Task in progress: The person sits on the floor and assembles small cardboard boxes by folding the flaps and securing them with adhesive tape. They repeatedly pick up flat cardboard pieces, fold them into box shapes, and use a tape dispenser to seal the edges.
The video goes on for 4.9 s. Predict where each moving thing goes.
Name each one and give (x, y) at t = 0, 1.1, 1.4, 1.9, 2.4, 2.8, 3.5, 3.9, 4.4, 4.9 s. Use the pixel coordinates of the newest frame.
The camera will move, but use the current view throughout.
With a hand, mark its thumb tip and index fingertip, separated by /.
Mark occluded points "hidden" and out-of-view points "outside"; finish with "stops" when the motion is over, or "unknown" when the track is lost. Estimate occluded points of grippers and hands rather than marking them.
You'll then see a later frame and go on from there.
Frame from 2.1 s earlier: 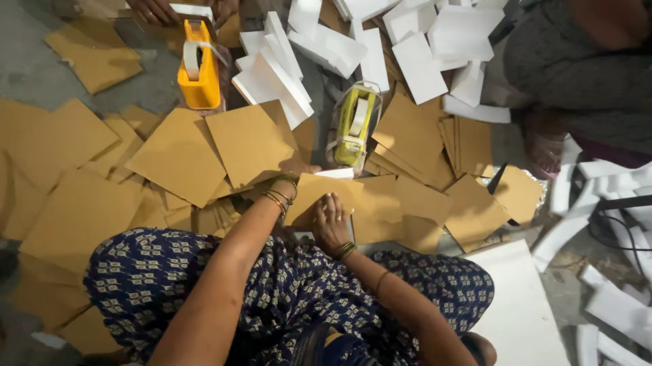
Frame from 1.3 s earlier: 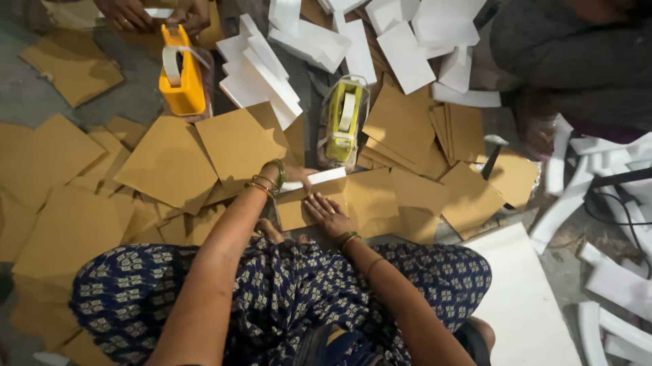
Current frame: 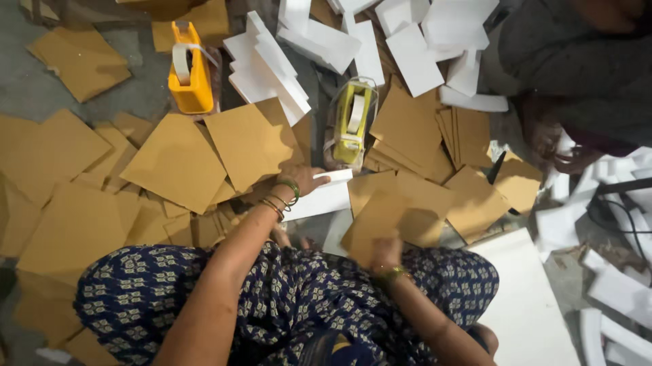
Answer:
white foam corner piece: (320, 191) (322, 178) (325, 179) (335, 189) (325, 183) (319, 176) (317, 182) stops
creased brown cardboard sheet: (375, 226) (317, 202) (312, 204) (327, 211) (323, 203) (323, 202) (321, 206) stops
left hand: (329, 179)/(324, 173) (315, 192)/(318, 175) (314, 193)/(315, 173) (321, 199)/(324, 185) (284, 154)/(304, 172) (336, 193)/(329, 174) (337, 193)/(336, 176) (337, 194)/(329, 179) (339, 196)/(328, 175) (324, 180)/(321, 182)
right hand: (377, 231)/(377, 226) (339, 184)/(339, 187) (323, 189)/(350, 179) (345, 198)/(350, 191) (339, 189)/(343, 179) (340, 183)/(342, 178) (350, 145)/(351, 147) (340, 210)/(340, 209) (340, 198)/(345, 194) (346, 154)/(344, 157)

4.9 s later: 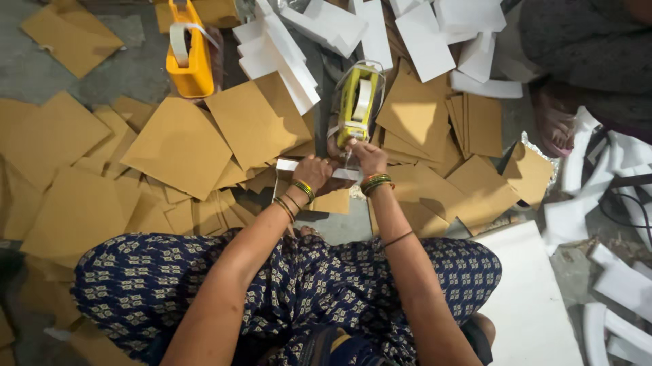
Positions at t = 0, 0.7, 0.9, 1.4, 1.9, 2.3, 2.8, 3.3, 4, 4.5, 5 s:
white foam corner piece: (319, 170) (316, 178) (315, 179) (322, 182) (351, 175) (357, 182) (360, 182) (359, 185) (359, 178) (359, 180) (356, 193)
creased brown cardboard sheet: (322, 197) (318, 202) (317, 203) (312, 202) (343, 195) (350, 204) (357, 199) (358, 206) (352, 200) (349, 201) (350, 212)
left hand: (329, 168)/(326, 170) (335, 195)/(337, 175) (331, 193)/(330, 176) (288, 184)/(295, 168) (314, 174)/(322, 157) (325, 183)/(328, 170) (326, 184)/(333, 167) (335, 189)/(335, 171) (337, 180)/(339, 163) (337, 184)/(332, 173) (328, 196)/(333, 169)
right hand: (353, 143)/(350, 145) (344, 182)/(344, 170) (352, 184)/(353, 167) (335, 194)/(344, 176) (384, 181)/(380, 172) (360, 126)/(361, 126) (336, 204)/(333, 205) (332, 194)/(338, 194) (350, 136)/(350, 138) (351, 141)/(351, 139) (355, 189)/(330, 178)

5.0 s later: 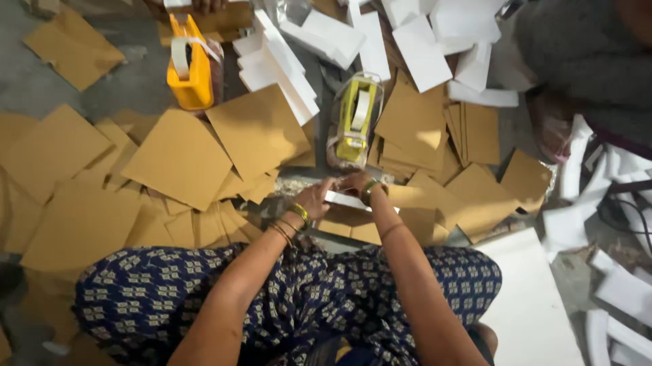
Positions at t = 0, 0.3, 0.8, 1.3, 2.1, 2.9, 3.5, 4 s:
white foam corner piece: (354, 202) (355, 201) (361, 208) (340, 194) (314, 181) (318, 176) stops
creased brown cardboard sheet: (348, 222) (347, 220) (345, 229) (352, 216) (307, 202) (320, 202) (317, 203) (323, 203)
left hand: (326, 206)/(331, 179) (321, 190)/(328, 187) (327, 211)/(327, 199) (331, 182)/(332, 173) (339, 195)/(335, 185) (337, 188)/(340, 176) (347, 193)/(340, 172) (351, 191)/(343, 175)
right hand: (353, 198)/(328, 188) (340, 192)/(343, 189) (327, 212)/(334, 203) (353, 189)/(358, 181) (379, 154)/(379, 152) (344, 214)/(343, 210) (342, 195)/(344, 195) (363, 159)/(362, 157)

